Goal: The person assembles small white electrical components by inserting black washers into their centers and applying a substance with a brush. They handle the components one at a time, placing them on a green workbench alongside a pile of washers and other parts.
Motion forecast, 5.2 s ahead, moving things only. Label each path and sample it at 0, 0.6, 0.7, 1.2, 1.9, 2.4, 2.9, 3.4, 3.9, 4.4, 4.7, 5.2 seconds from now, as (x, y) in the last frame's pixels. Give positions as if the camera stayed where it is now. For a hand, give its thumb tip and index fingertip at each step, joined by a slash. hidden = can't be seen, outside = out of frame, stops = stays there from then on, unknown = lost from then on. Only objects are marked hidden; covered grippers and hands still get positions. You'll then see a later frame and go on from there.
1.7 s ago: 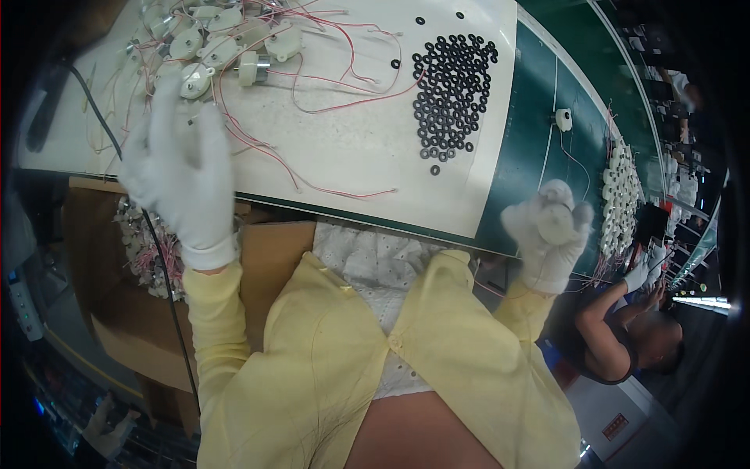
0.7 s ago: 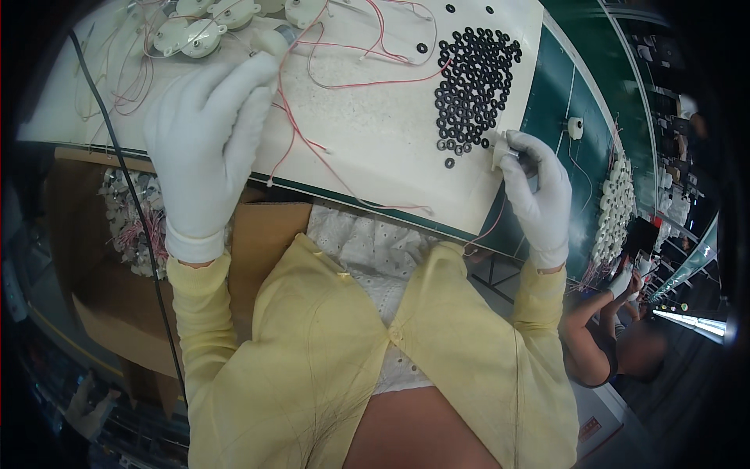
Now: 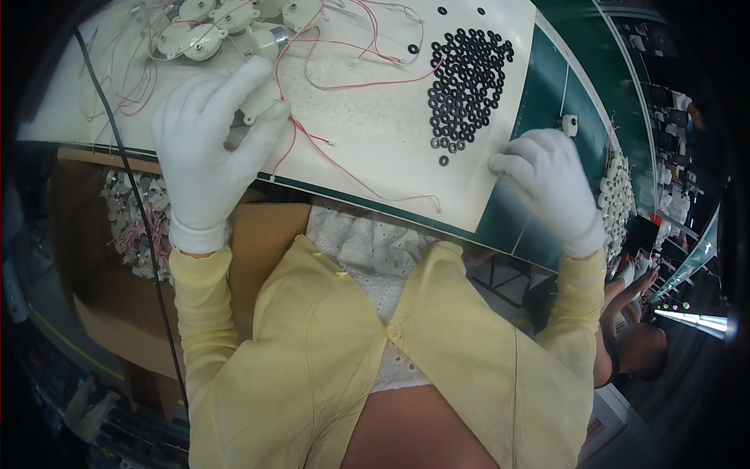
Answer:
white geared motor with wires: (500, 164) (558, 182) (558, 182) (560, 185) (557, 175) (555, 193) (576, 142) stops
white geared motor with wires: (260, 101) (248, 100) (245, 98) (241, 97) (246, 105) (205, 152) (412, 158) (509, 176) (496, 157) (483, 145) (484, 155) (514, 155)
white geared motor with wires: (268, 41) (268, 41) (268, 41) (268, 41) (268, 41) (268, 41) (268, 41) (261, 41) (304, 86) (275, 120) (282, 120) (282, 121)
left hand: (278, 108)/(267, 66) (260, 107)/(255, 59) (256, 107)/(252, 61) (249, 105)/(244, 60) (248, 109)/(245, 63) (206, 143)/(172, 84) (483, 262)/(498, 256) (268, 34)/(263, 22) (309, 98)/(316, 50) (297, 114)/(298, 82) stops
right hand: (511, 169)/(501, 157) (574, 204)/(591, 175) (564, 200)/(579, 171) (557, 194)/(564, 171) (551, 203)/(551, 175) (542, 190)/(560, 174) (592, 239)/(555, 156) (504, 161)/(508, 158) (496, 164)/(496, 138) (484, 153)/(490, 124) (481, 164)/(488, 138) (514, 151)/(517, 137)

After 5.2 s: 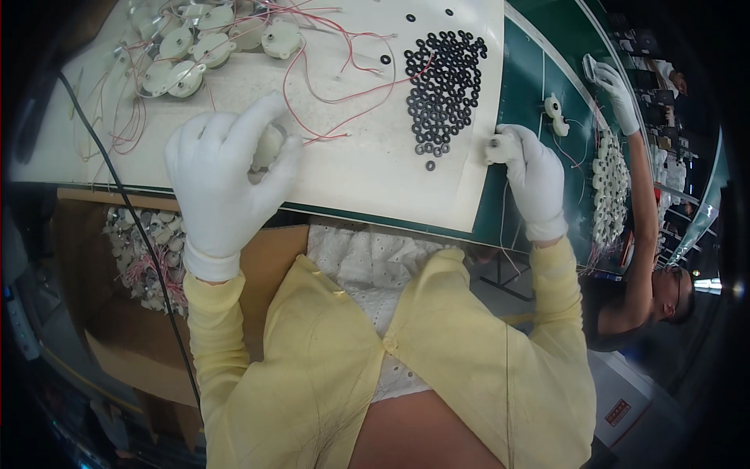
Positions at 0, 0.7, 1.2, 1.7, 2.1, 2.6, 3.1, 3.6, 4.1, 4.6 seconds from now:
white geared motor with wires: (500, 149) (547, 125) stops
white geared motor with wires: (267, 148) (272, 227) (412, 193) (471, 182) (455, 174) (451, 169) (439, 170) (440, 172) (435, 194) (548, 147)
white geared motor with wires: (281, 39) (281, 39) (282, 41) hidden hidden hidden hidden hidden hidden (261, 146)
left hand: (285, 139)/(282, 108) (276, 227)/(252, 177) (292, 38)/(286, 14) (296, 38)/(301, 21) (307, 58)/(320, 34) (284, 118)/(286, 94) (283, 118)/(286, 91) (285, 118)/(289, 92) (282, 120)/(288, 90) (277, 120)/(282, 86)
right hand: (500, 145)/(501, 131) (539, 174)/(547, 140) (586, 200)/(529, 255) (455, 193)/(465, 162) (450, 184)/(455, 151) (454, 165)/(451, 147) (433, 182)/(446, 156) (442, 180)/(449, 148) (433, 202)/(439, 183) (502, 178)/(509, 154)

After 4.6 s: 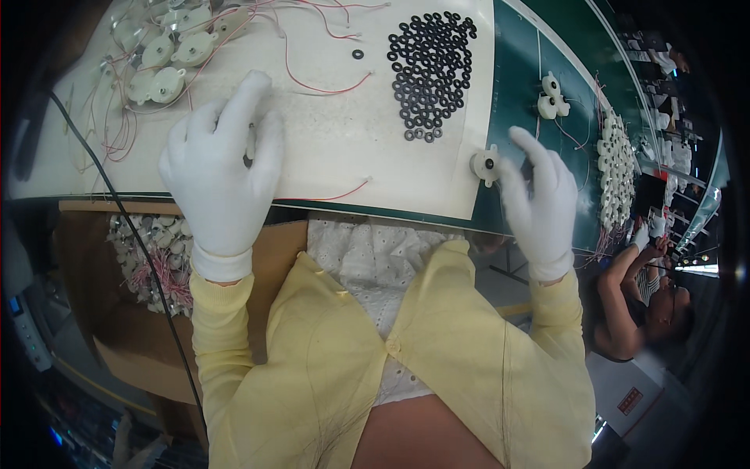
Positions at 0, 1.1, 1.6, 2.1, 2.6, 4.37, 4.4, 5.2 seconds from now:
white geared motor with wires: (251, 143) (495, 156) (468, 140) (463, 137) (453, 156) (540, 123) stops
left hand: (265, 116)/(266, 82) (209, 40)/(208, 23) (236, 73)/(233, 47) (265, 89)/(261, 60) (280, 97)/(280, 61) (445, 211)/(458, 144) (446, 216)/(457, 150) outside
right hand: (503, 164)/(509, 138) (496, 160)/(496, 140) (470, 151)/(464, 118) (467, 150)/(462, 113) (452, 166)/(461, 141) (446, 170)/(374, 164) (443, 178)/(378, 160) (567, 274)/(518, 251)

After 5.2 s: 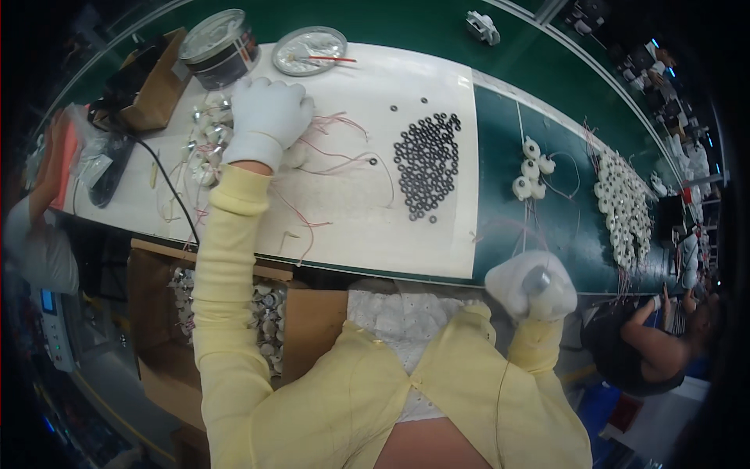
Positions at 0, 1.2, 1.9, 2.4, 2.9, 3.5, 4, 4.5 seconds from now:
white geared motor with wires: (537, 283) (480, 214) (477, 227) (459, 220) (455, 228) (456, 233) (490, 232) (490, 232)
white geared motor with wires: (293, 155) hidden (317, 202) (316, 204) (314, 205) (321, 205) stops
black washer: (432, 219) (432, 219) (432, 219) (432, 219) (442, 227) (465, 232) (480, 235) (480, 235)
left hand: (299, 97)/(292, 97) (319, 198)/(319, 159) (324, 202)/(317, 160) (323, 200)/(316, 160) (330, 201)/(320, 170) stops
right hand: (551, 303)/(509, 295) (489, 226)/(473, 187) (481, 231)/(475, 205) (464, 234)/(458, 207) (463, 238)/(458, 224) (463, 237)/(462, 230) (517, 223)/(517, 207) (520, 227)/(518, 205)

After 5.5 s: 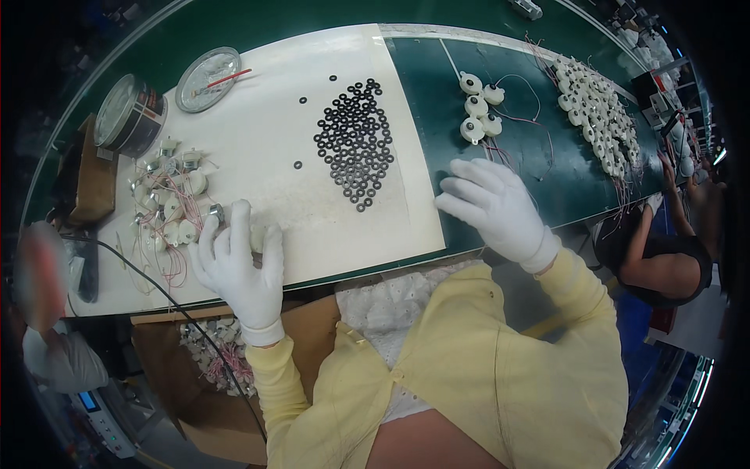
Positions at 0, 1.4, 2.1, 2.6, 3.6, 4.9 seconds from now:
white geared motor with wires: (258, 238) (257, 238) (268, 260) (477, 230) (405, 184) (393, 205)
left hand: (266, 230)/(242, 204) (268, 230)/(242, 205) (290, 248)/(244, 203) (327, 269)/(313, 221) (231, 204)/(219, 188) (265, 230)/(254, 215)
right hand: (468, 210)/(450, 196) (501, 84)/(475, 66) (426, 194)/(399, 130) (537, 245)/(434, 163) (419, 184)/(407, 166) (411, 205)/(405, 190)

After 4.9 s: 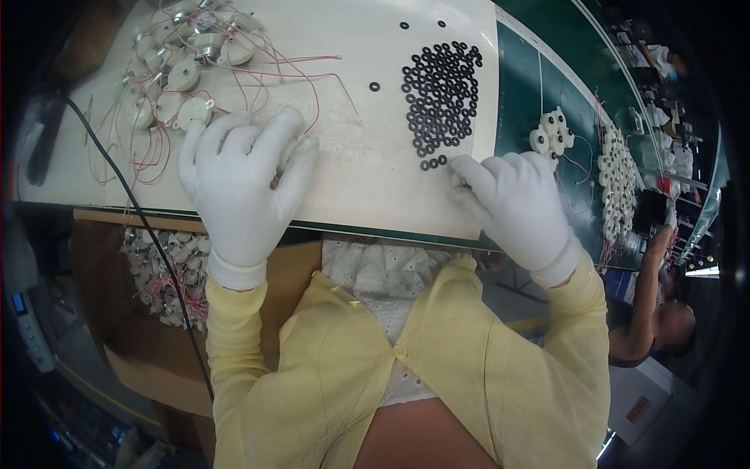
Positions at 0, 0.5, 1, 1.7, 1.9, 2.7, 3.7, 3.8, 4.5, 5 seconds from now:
white geared motor with wires: (459, 179) (533, 158) stops
white geared motor with wires: hidden (274, 165) (254, 156) (494, 226) (521, 225) (484, 167) (461, 169) (469, 182) (507, 191) (538, 183)
white geared motor with wires: (195, 114) (195, 114) (195, 114) (177, 108) (173, 106) hidden (253, 144) (251, 143) (232, 135) hidden
left hand: (298, 143)/(295, 120) (292, 144)/(287, 117) (269, 143)/(250, 95) (210, 101)/(198, 82) (221, 107)/(210, 91) (259, 124)/(273, 76) (263, 122)/(251, 60) (263, 122)/(255, 59) (260, 117)/(229, 57) (223, 165)/(219, 103)
right hand: (463, 186)/(466, 169) (520, 185)/(533, 156) (536, 176)/(573, 138) (510, 179)/(454, 173) (510, 192)/(500, 187) (479, 180)/(491, 140) (468, 182)/(462, 155) (473, 189)/(469, 168) (512, 238)/(518, 214) (529, 202)/(531, 180)

